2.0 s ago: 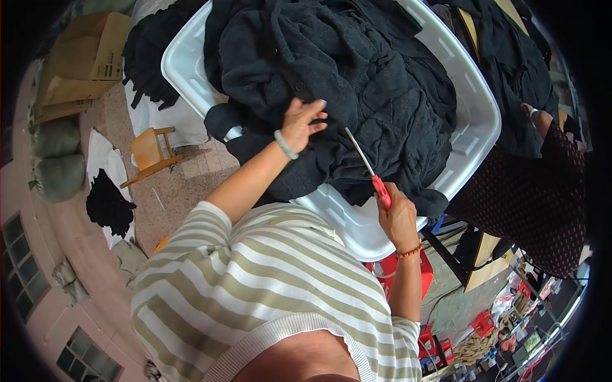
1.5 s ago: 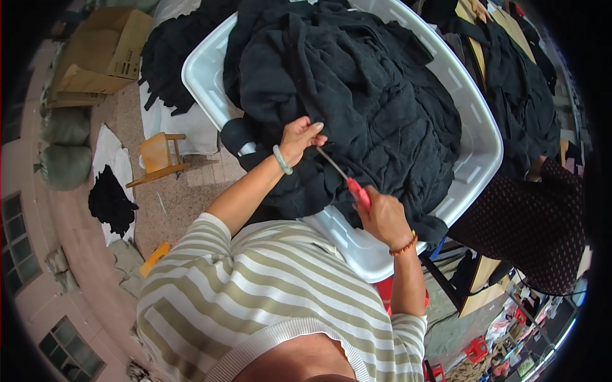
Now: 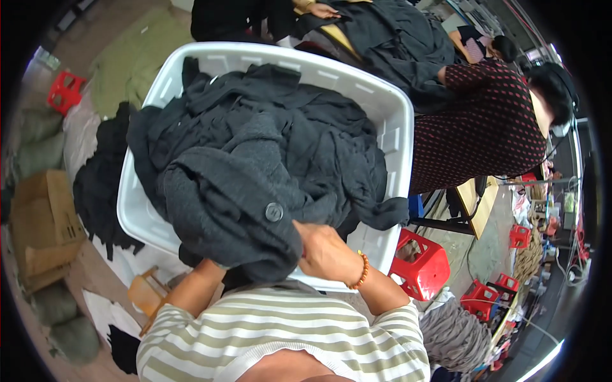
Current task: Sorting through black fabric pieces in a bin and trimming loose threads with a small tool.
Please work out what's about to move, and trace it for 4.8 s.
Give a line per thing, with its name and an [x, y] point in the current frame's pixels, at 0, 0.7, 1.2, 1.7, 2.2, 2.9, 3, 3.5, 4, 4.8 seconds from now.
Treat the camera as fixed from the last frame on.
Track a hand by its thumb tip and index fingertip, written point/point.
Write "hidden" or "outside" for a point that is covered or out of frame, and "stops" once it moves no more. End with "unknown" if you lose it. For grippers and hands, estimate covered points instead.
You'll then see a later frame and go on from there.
red air blow gun with metal nozzle: hidden [352, 244] [324, 256] [373, 249] [392, 235] [393, 221] [385, 216] [341, 270] [442, 295] [343, 192]
black buttoned cardigan: [239, 210] [284, 194] [279, 205] [292, 205] hidden hidden hidden hidden hidden hidden
black buttoned cardigan: hidden hidden hidden hidden hidden [330, 203] [321, 211] [300, 249] [308, 230] [247, 212]
left hand: [267, 231]/[258, 197] [259, 196]/[274, 184] [289, 234]/[292, 224] [283, 203]/[292, 203] [456, 4]/outside [330, 228]/[331, 218] [313, 241]/[313, 230] [293, 235]/[290, 208] [235, 150]/[241, 139] [235, 181]/[217, 163]
right hand: [299, 250]/[289, 235] [364, 251]/[358, 230] [342, 259]/[332, 245] [379, 259]/[377, 245] [391, 241]/[395, 246] [390, 228]/[393, 228] [380, 225]/[384, 222] [334, 290]/[338, 279] [414, 295]/[417, 282] [356, 200]/[357, 194]

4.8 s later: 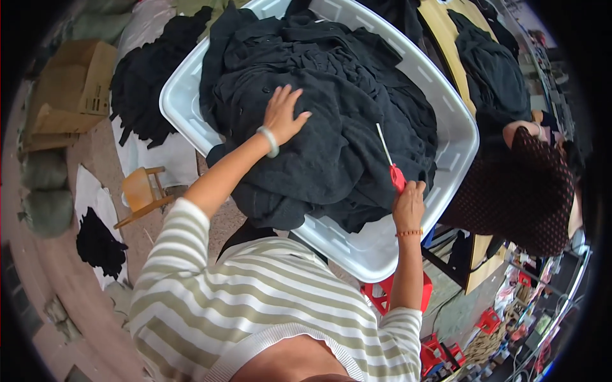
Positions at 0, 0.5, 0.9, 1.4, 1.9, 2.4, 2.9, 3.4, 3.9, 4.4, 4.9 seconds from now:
red air blow gun with metal nozzle: [397, 178] [379, 165] [333, 142] [333, 141] [293, 150] [299, 159] [379, 185] [394, 188] hidden hidden hidden
black buttoned cardigan: [301, 148] [298, 147] [297, 153] [297, 154] [301, 165] [297, 146] [314, 142] [332, 146] [338, 189] [324, 199] [375, 175]
left hand: [306, 114]/[297, 89] [329, 147]/[327, 138] [328, 149]/[329, 127] [313, 132]/[308, 112] [245, 120]/[236, 126] [241, 124]/[233, 115] [336, 163]/[353, 142] [357, 165]/[358, 163] [365, 139]/[371, 137] [319, 144]/[322, 138] [322, 214]/[322, 146]
right hand: [404, 190]/[408, 186] [384, 175]/[387, 169] [341, 152]/[349, 143] [340, 153]/[347, 140] [298, 161]/[305, 149] [314, 171]/[321, 162] [379, 193]/[384, 184] [393, 199]/[399, 199] [344, 213]/[343, 200] [355, 228]/[348, 206] [405, 202]/[404, 176]

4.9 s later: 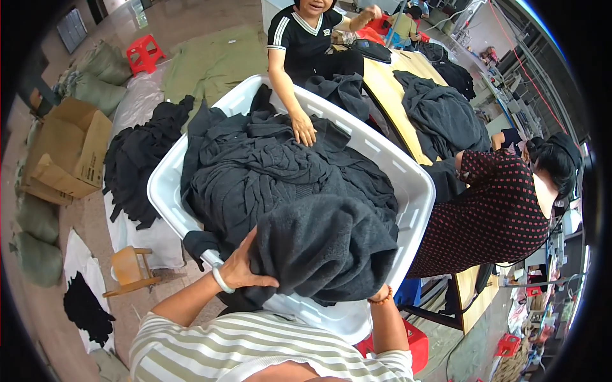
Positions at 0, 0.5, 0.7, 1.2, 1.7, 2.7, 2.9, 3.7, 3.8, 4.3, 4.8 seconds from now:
red air blow gun with metal nozzle: hidden hidden hidden [350, 251] [253, 277] hidden hidden [357, 288] [359, 289] [369, 279] [326, 255]
black buttoned cardigan: [320, 248] [361, 209] [368, 206] [240, 177] [265, 158] [267, 227] [266, 237] [414, 101] [430, 93] hidden hidden
left hand: [275, 285]/[269, 230] [329, 252]/[326, 202] [332, 227]/[330, 184] [190, 71]/[209, 61] [169, 24]/[200, 7] [243, 223]/[250, 201] [232, 229]/[252, 216] [422, 71]/[401, 66] [436, 76]/[393, 50] [312, 254]/[311, 246] [254, 241]/[248, 225]
right hand: [355, 266]/[353, 243] [405, 239]/[397, 220] [385, 253]/[388, 224] [347, 260]/[355, 258] [262, 286]/[264, 275] [323, 248]/[326, 247] [326, 255]/[330, 253] [360, 299]/[365, 298] [361, 298]/[366, 299] [367, 291]/[371, 293] [323, 266]/[331, 267]

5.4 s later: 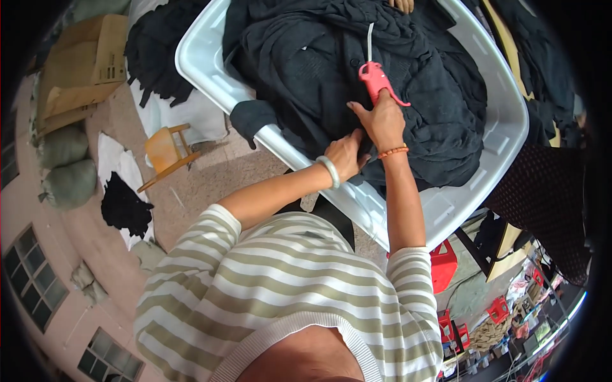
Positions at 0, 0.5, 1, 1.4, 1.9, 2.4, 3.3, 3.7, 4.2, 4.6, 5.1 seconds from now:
red air blow gun with metal nozzle: [376, 82] [381, 86] [365, 123] [401, 208] [455, 268] [435, 184] [459, 221] [416, 173] [419, 176] [415, 174] [408, 146]
black buttoned cardigan: [330, 105] [338, 104] [330, 119] [341, 132] [382, 168] [352, 112] [369, 77] [343, 68] [350, 87] stops
left hand: [365, 156]/[358, 136] [355, 166]/[342, 153] [347, 255]/[335, 232] [368, 199]/[380, 190] [451, 325]/[470, 338] [492, 248]/[494, 273] unknown
right hand: [356, 103]/[379, 104] [358, 100]/[381, 111] [344, 142]/[366, 131] [381, 204]/[381, 201] [424, 253]/[433, 219] [375, 178]/[405, 142] [433, 209]/[432, 210] [401, 183]/[411, 186] [414, 189]/[422, 187] [413, 184]/[422, 178] [399, 156]/[408, 152]

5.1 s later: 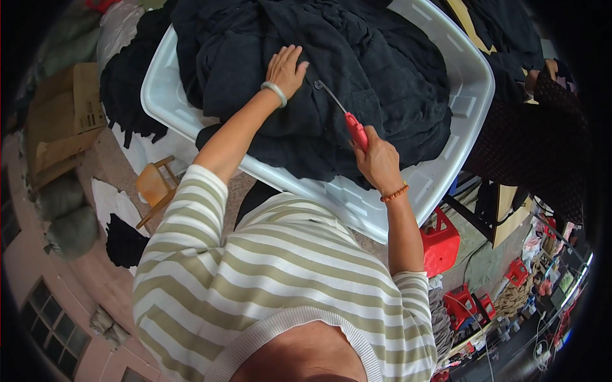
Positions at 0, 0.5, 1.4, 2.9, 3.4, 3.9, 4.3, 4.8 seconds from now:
red air blow gun with metal nozzle: [356, 131] [380, 171] [389, 199] [353, 190] stops
black buttoned cardigan: [301, 91] [309, 102] [308, 92] [346, 108] [494, 135] [513, 178] [322, 91] [328, 91]
left hand: [305, 64]/[300, 49] [319, 118]/[318, 104] [336, 143]/[335, 142] [267, 121]/[262, 104] unknown
right hand: [355, 143]/[364, 136] [375, 175]/[381, 167] [385, 205]/[392, 195] [490, 97]/[488, 79] unknown

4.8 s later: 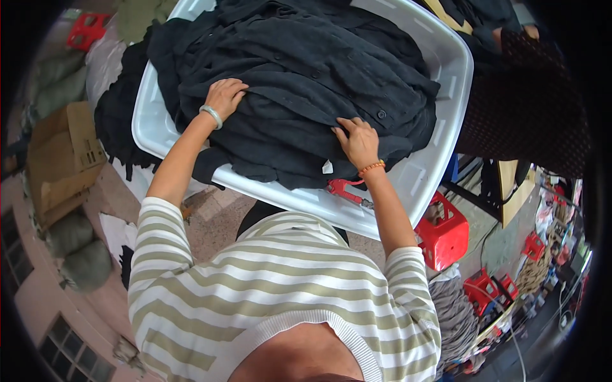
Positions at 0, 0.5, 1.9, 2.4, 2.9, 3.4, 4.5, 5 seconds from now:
black buttoned cardigan: [306, 100] [316, 112] [292, 99] [306, 91] [329, 100] [325, 88] [312, 91] [324, 100]
left hand: [243, 91]/[245, 85] [236, 73]/[233, 77] [212, 72]/[212, 76] [280, 64]/[275, 57] [280, 79]/[281, 80] [272, 79]/[275, 72] [282, 72]/[287, 68] [313, 92]/[311, 90]
right hand: [338, 129]/[342, 121] [391, 165]/[396, 164] [264, 78]/[265, 77] [271, 84]/[270, 76] [286, 86]/[290, 78] [280, 83]/[284, 74] [307, 103]/[310, 101] [306, 108]/[309, 106]

